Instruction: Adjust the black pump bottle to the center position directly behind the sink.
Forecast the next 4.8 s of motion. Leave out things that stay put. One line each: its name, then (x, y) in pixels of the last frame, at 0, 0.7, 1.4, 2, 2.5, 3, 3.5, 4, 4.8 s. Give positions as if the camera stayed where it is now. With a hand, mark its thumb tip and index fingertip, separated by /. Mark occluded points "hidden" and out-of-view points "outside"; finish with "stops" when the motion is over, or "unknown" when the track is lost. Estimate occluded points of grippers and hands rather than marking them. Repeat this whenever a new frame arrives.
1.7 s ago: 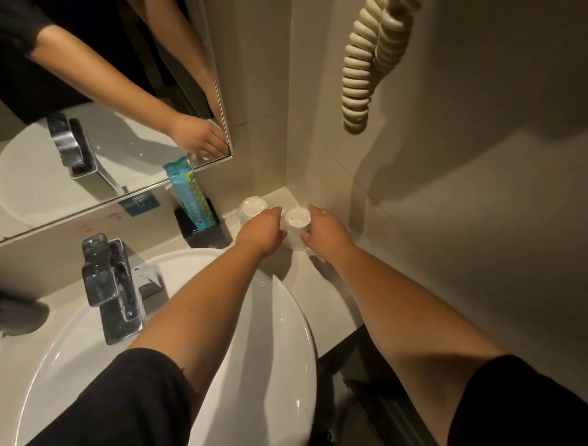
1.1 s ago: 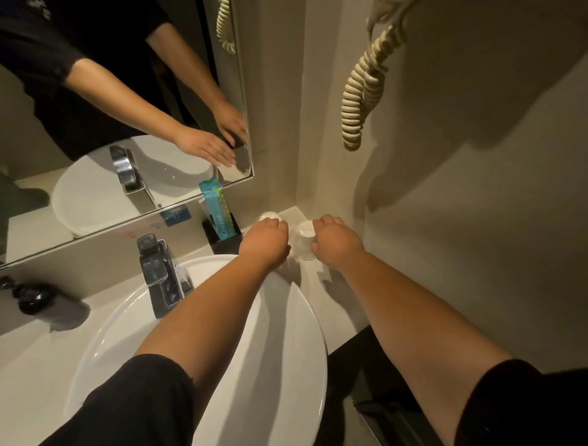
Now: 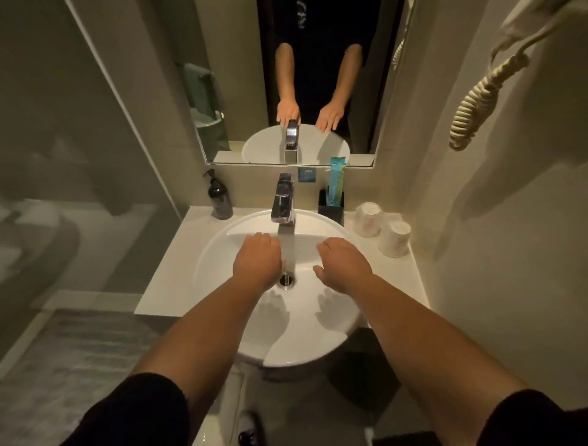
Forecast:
black pump bottle: (220, 198) (220, 198) (220, 198) (218, 198) (220, 198) (226, 198) (241, 198) (255, 199) (259, 198)
left hand: (284, 256)/(274, 248) (215, 240)/(204, 233) (198, 206)/(193, 200) (207, 195)/(209, 188) (209, 195)/(211, 190) (217, 194)/(217, 191) (232, 194)/(231, 192) (247, 195)/(244, 192) (252, 195)/(249, 193)
right hand: (313, 265)/(319, 247) (236, 248)/(244, 237) (214, 207)/(225, 200) (215, 197)/(224, 191) (220, 196)/(223, 188) (224, 196)/(227, 191) (239, 195)/(242, 191) (254, 194)/(258, 189) (256, 194)/(261, 189)

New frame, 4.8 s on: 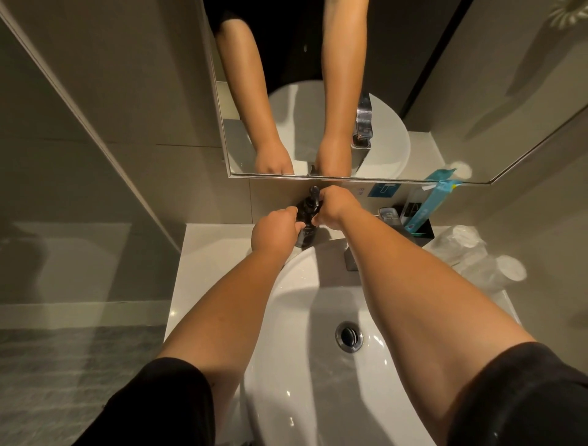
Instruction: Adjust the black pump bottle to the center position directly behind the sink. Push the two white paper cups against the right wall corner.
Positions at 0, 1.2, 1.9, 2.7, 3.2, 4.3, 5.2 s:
white paper cup in plastic wrap: (455, 246) (455, 246) (455, 246) (455, 246) (455, 246) (448, 244) (441, 235)
left hand: (300, 219)/(290, 212) (285, 231)/(271, 214) (294, 309)/(281, 291) (422, 426)/(398, 399) (468, 354)/(451, 314) (438, 293)/(422, 254) (439, 294)/(422, 253)
right hand: (312, 223)/(314, 210) (318, 226)/(327, 217) (313, 319)/(324, 293) (442, 435)/(444, 382) (478, 370)/(484, 335) (461, 247)/(448, 227) (456, 234)/(442, 217)

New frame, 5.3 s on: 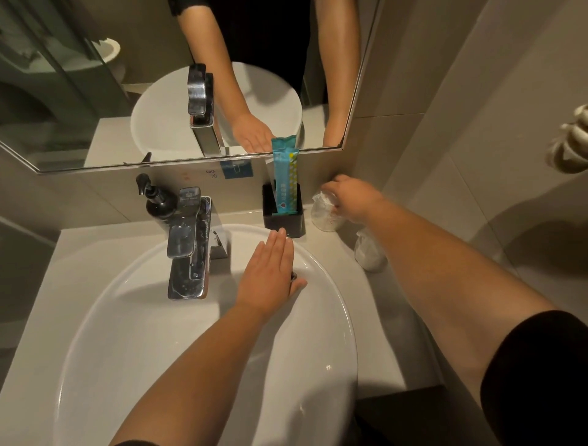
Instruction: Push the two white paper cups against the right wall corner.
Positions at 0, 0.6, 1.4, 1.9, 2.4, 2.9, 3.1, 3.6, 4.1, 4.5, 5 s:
white paper cup in plastic wrap: (369, 251) (369, 251) (369, 212) (367, 206) (369, 209) (369, 210) (370, 209) stops
right hand: (335, 208)/(325, 191) (371, 214)/(368, 184) (380, 208)/(376, 200) (378, 200)/(374, 194) (379, 204)/(373, 192) (380, 211)/(375, 193) (377, 214)/(375, 199) (362, 210)/(366, 184) (302, 221)/(300, 208) (299, 216)/(299, 213) (300, 215)/(298, 211)

